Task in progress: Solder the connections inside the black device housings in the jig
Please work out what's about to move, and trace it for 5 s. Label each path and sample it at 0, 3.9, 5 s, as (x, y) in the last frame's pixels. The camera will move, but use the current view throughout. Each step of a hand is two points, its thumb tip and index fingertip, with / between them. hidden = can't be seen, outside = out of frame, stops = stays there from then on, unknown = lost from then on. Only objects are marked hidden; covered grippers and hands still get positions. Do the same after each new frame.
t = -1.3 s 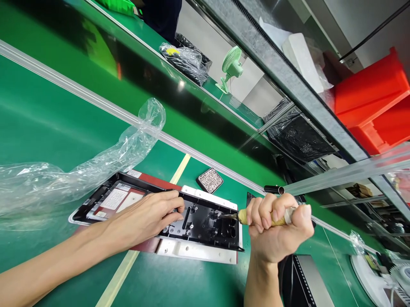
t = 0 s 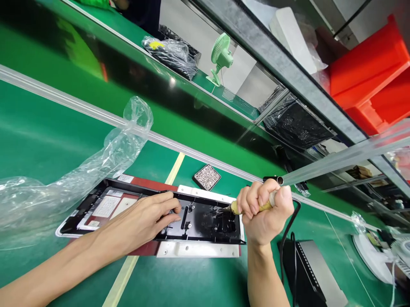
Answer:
soldering iron with yellow handle: (247, 204) (263, 195) (263, 190)
left hand: (178, 211)/(176, 218) (278, 200)/(278, 199) (285, 194)/(279, 196)
right hand: (286, 182)/(264, 206) (269, 187)/(240, 195) (284, 189)/(249, 196)

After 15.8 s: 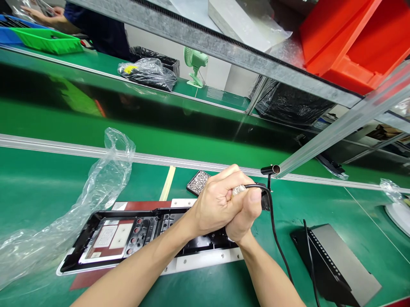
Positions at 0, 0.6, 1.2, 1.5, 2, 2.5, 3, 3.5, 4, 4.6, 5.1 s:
soldering iron with yellow handle: (238, 191) (237, 191) (238, 192) (238, 193) (239, 193) (239, 193) (234, 192) (226, 205) (222, 205) stops
left hand: (255, 191)/(256, 194) (254, 191)/(255, 195) (254, 191)/(257, 196) (255, 192)/(258, 196) (255, 192)/(257, 196) (257, 194)/(258, 196) (230, 183)/(248, 158) (168, 215)/(159, 228) (174, 223)/(158, 234) stops
right hand: (253, 187)/(228, 201) (253, 188)/(229, 200) (253, 189)/(229, 200) (254, 189)/(229, 201) (254, 189)/(230, 199) (254, 190)/(230, 200) (244, 183)/(230, 203) (248, 180)/(233, 204) (249, 178)/(234, 207) (247, 181)/(234, 209) (246, 180)/(233, 209)

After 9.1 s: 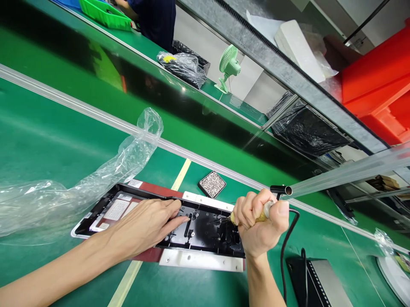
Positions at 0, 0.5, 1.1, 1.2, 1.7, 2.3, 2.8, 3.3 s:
soldering iron with yellow handle: (249, 214) (249, 213) (249, 216) (248, 217) (254, 233) (219, 240) (210, 233) (217, 230)
left hand: (184, 216)/(168, 222) (184, 215)/(167, 222) (184, 215)/(168, 221) (184, 216)/(168, 222) (184, 215)/(170, 220) (185, 217)/(172, 219) (185, 215)/(172, 218) (186, 207)/(170, 216)
right hand: (285, 195)/(259, 219) (285, 196)/(258, 218) (280, 197)/(258, 221) (278, 200)/(261, 225) (320, 215)/(286, 252) (273, 213)/(243, 250) (255, 205)/(231, 240) (251, 202)/(218, 218)

